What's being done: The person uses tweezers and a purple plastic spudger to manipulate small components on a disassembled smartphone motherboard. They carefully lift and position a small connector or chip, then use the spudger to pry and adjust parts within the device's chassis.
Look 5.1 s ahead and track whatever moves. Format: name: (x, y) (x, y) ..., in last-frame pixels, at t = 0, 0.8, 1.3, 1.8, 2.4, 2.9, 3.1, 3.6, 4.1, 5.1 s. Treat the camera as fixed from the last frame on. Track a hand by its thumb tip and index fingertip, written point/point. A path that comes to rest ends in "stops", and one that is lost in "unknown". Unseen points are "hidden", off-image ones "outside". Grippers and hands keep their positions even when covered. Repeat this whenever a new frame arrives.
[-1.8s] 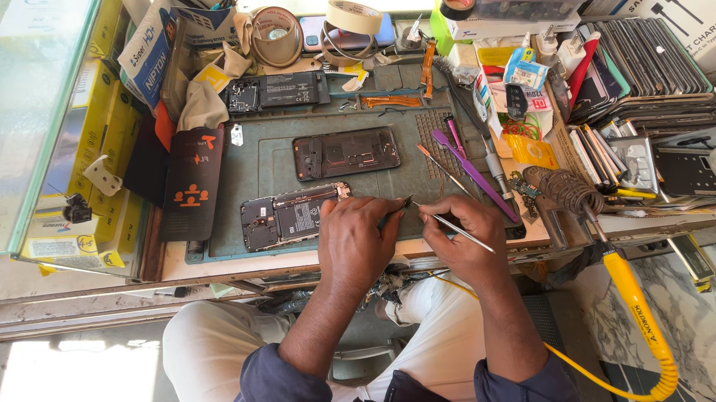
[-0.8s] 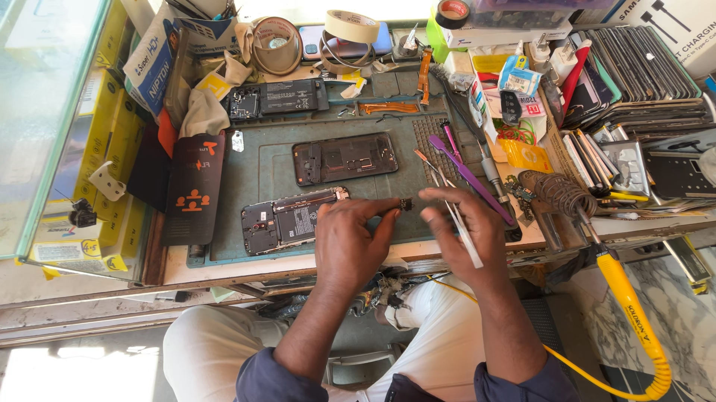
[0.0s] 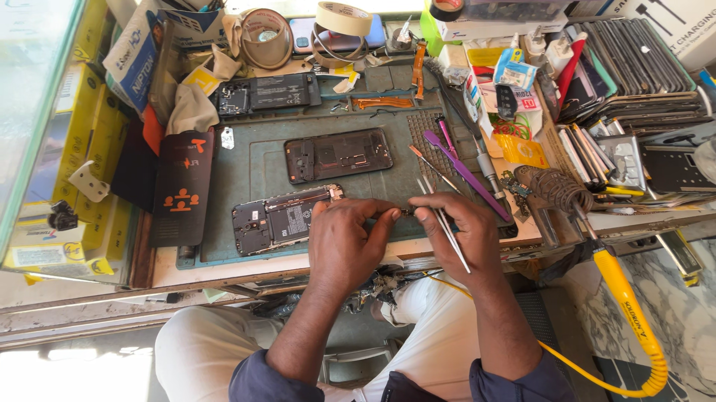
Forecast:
metal tweezers: (445, 226) (443, 228) (472, 220) (456, 221) (457, 221) (456, 225) stops
right hand: (417, 211)/(417, 199) (411, 225)/(415, 199) (437, 207)/(431, 187) (422, 216)/(421, 206) (420, 216)/(420, 206) (418, 217)/(419, 209) stops

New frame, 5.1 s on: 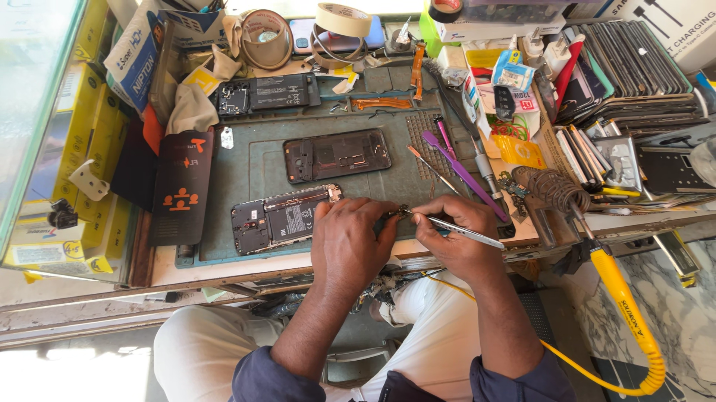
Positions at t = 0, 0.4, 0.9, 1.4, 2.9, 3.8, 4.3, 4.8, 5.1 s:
left hand: (395, 219)/(393, 207) (394, 221)/(392, 209) (394, 220)/(390, 208) (394, 220)/(391, 210) (394, 220)/(392, 208) (394, 221)/(392, 209) (395, 220)/(391, 209) (394, 219)/(392, 196) (395, 220)/(392, 192)

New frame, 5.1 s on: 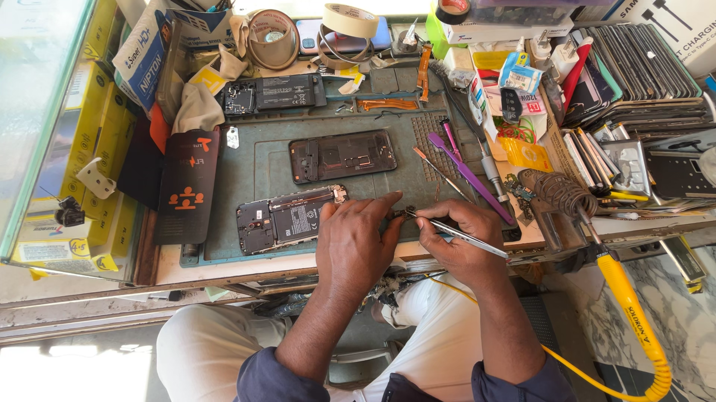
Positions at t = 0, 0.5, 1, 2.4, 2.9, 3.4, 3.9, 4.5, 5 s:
metal tweezers: (458, 233) (465, 236) (460, 236) (463, 227) (460, 224) (465, 220) (462, 221) (472, 217) (466, 221)
left hand: (399, 221)/(396, 193) (389, 222)/(392, 192) (392, 220)/(388, 215) (395, 224)/(390, 218) (395, 225)/(393, 219) stops
right hand: (419, 223)/(422, 213) (434, 226)/(437, 214) (427, 228)/(429, 212) (432, 225)/(430, 221) (428, 226)/(425, 220) (436, 219)/(434, 215) (430, 223)/(430, 214) (442, 219)/(451, 210) (434, 220)/(440, 218)

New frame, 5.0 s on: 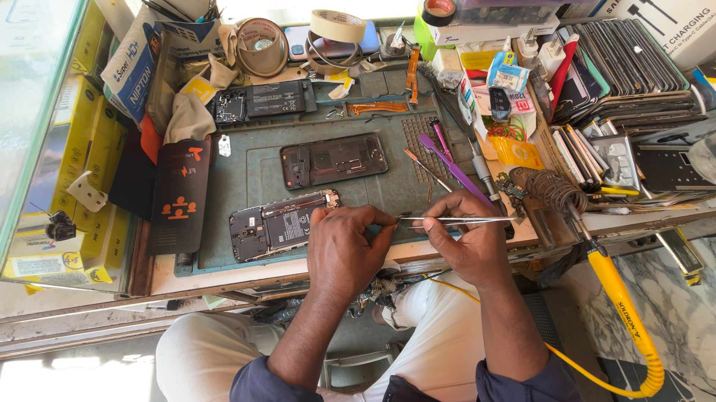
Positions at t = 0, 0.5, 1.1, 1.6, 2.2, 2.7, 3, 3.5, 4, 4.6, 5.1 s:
metal tweezers: (458, 221) (454, 221) (455, 223) (462, 225) (455, 229) (453, 227) (469, 213) (476, 192) (410, 189) stops
purple toothbrush: (462, 178) (462, 178) (462, 178) (462, 178) (462, 178) (462, 178) (462, 178) (462, 178) (462, 178) (462, 181) (444, 240)
small circuit board: (404, 218) (404, 217) (404, 217) (404, 218) (403, 219) (404, 218) (402, 216) (396, 207) (386, 213) (396, 221) (402, 219)
left hand: (392, 228)/(389, 225) (389, 230)/(390, 224) (391, 229)/(389, 226) (390, 231)/(389, 227) (391, 231)/(391, 225) (389, 233)/(389, 227) (391, 229)/(387, 226) (385, 223)/(379, 219) (374, 224)/(369, 219) (386, 231)/(379, 226) (393, 228)/(387, 225)
right hand: (426, 221)/(432, 219) (425, 222)/(430, 219) (424, 224)/(431, 223) (433, 225)/(441, 225) (427, 225)/(436, 226) (422, 229)/(430, 227) (441, 206)/(442, 198) (446, 183)/(442, 200) (405, 187)/(423, 169) (465, 174)/(468, 156) (452, 242)/(448, 224)

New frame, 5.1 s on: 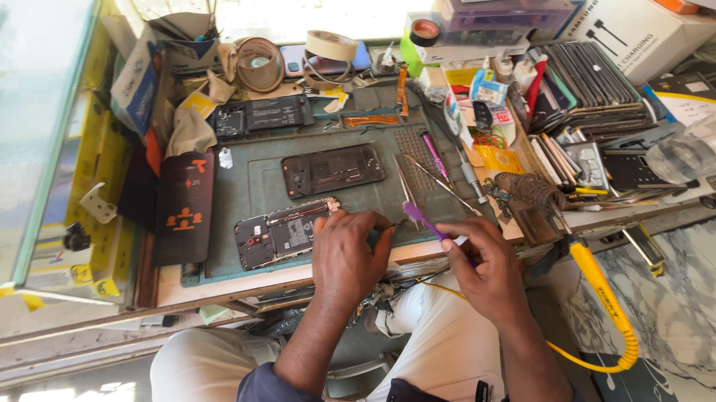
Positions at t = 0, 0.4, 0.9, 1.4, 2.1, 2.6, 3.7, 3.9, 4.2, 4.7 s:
purple toothbrush: (442, 238) (440, 245) (441, 241) (438, 242) (433, 245) (451, 239) (452, 248) (458, 247) (451, 254) (452, 252)
small circuit board: (398, 223) (396, 226) (394, 225) (391, 225) (388, 226) (393, 219) (402, 232) (406, 240) stops
left hand: (390, 232)/(384, 229) (389, 233)/(382, 233) (388, 234)/(382, 232) (388, 232)/(380, 217) (384, 235)/(382, 210) (388, 230)/(388, 216) (394, 239)/(396, 227) (396, 245)/(398, 235) stops
right hand: (446, 244)/(441, 227) (441, 251)/(436, 236) (437, 250)/(435, 235) (437, 250)/(434, 237) (431, 251)/(428, 239) (448, 247)/(447, 232) (450, 255)/(452, 240) (456, 256)/(456, 241) (451, 263)/(454, 252) (450, 258)/(459, 257)

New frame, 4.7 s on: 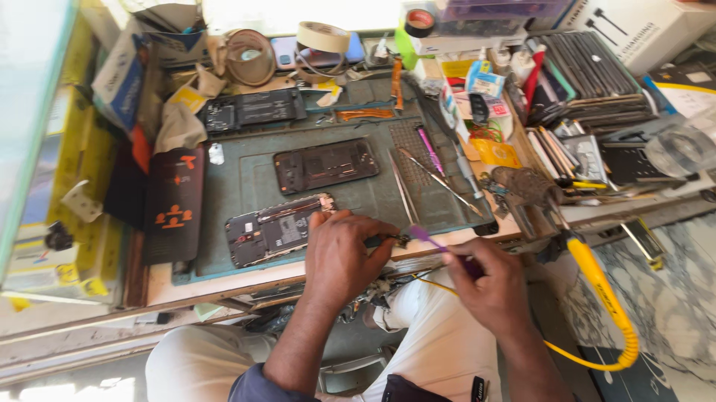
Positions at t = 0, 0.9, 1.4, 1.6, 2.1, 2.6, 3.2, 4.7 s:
purple toothbrush: (447, 251) (439, 267) (447, 257) (439, 268) (471, 243) (431, 243) (432, 240) (438, 254)
left hand: (390, 244)/(392, 234) (391, 244)/(392, 236) (390, 245)/(391, 236) (389, 244)/(392, 236) (390, 246)/(391, 242) (392, 247)/(392, 243) (392, 247)/(393, 241) (410, 261)/(396, 233)
right hand: (446, 256)/(455, 254) (440, 271)/(449, 272) (445, 262)/(451, 265) (440, 273)/(446, 276) (446, 260)/(448, 250) (409, 252)/(412, 237) (412, 250)/(408, 237) (415, 259)/(411, 238)

